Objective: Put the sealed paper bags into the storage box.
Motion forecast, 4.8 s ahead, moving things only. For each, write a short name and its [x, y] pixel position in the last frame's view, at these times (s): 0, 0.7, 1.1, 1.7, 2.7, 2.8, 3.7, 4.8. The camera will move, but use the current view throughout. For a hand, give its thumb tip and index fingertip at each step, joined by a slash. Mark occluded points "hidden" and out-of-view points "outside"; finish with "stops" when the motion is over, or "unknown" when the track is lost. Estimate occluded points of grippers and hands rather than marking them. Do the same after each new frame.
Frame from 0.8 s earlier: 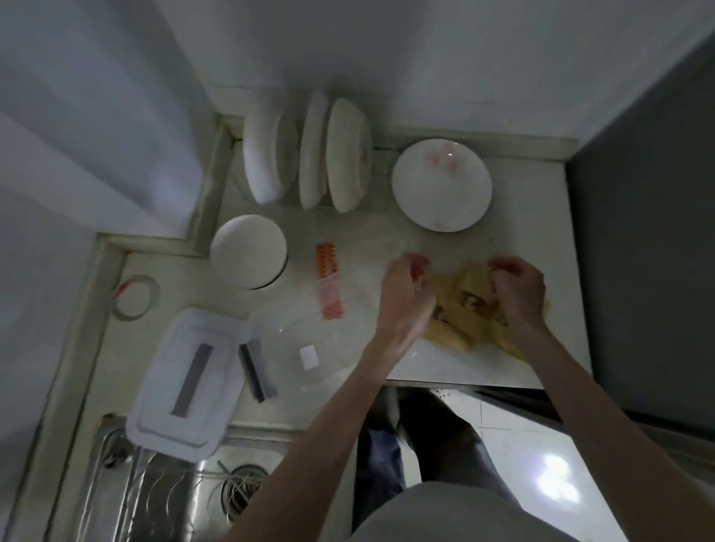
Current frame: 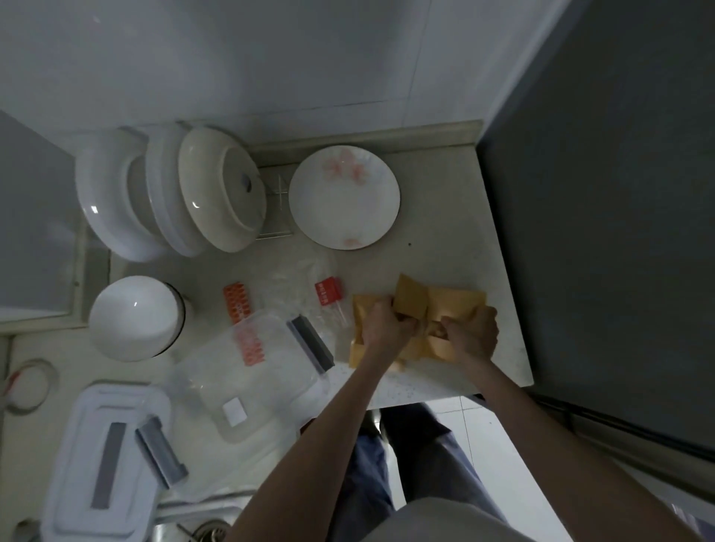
brown paper bag with window: [374, 326] [230, 355] [235, 392] [256, 399] [247, 386] [247, 386] [247, 386] hidden
brown paper bag with window: [454, 321] [313, 306] [269, 360] [282, 381] [282, 381] [282, 381] [282, 381] hidden
brown paper bag with window: [416, 335] [416, 335] [416, 335] [379, 334] [268, 309] [242, 349] [248, 400] hidden
white box lid with grey handle: [107, 465] [107, 465] [107, 465] [107, 465] [107, 465] [107, 465] [111, 463] [237, 379]
left hand: [410, 322]/[404, 313] [213, 367]/[148, 331] [199, 421]/[171, 382] [240, 394]/[239, 365] [175, 445]/[175, 413] [157, 457]/[156, 426] outside [156, 457]/[149, 446]
right hand: [442, 320]/[474, 314] [317, 291]/[325, 267] [270, 352]/[267, 327] [399, 340]/[406, 328] [250, 320]/[280, 275] [233, 365]/[252, 315] [124, 421]/[130, 386] [302, 361]/[309, 329]

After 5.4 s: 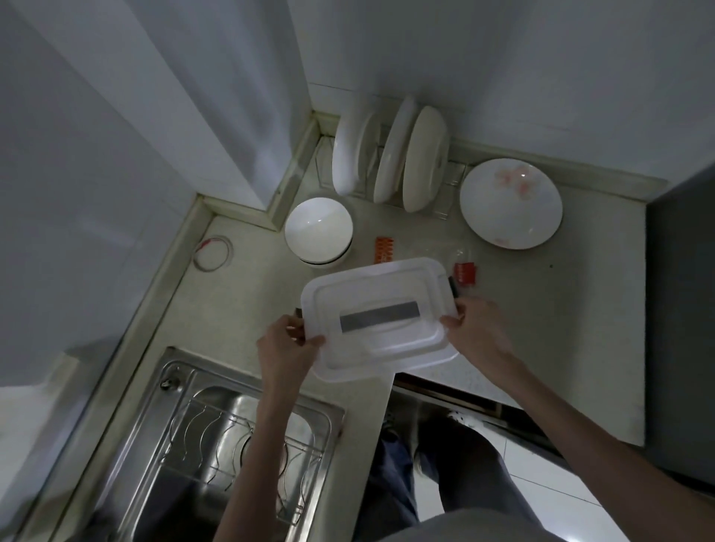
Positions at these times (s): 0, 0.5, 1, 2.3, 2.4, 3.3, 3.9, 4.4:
white box lid with grey handle: [379, 317] [380, 315] [378, 314] outside outside hidden hidden hidden
clear storage box with grey latches: [382, 341] [382, 341] [378, 336] outside outside hidden hidden hidden
left hand: [322, 338]/[308, 327] [321, 335]/[315, 339] [318, 335]/[313, 340] outside outside unknown
right hand: [443, 318]/[446, 317] [436, 314]/[447, 312] [445, 315]/[454, 296] outside outside unknown

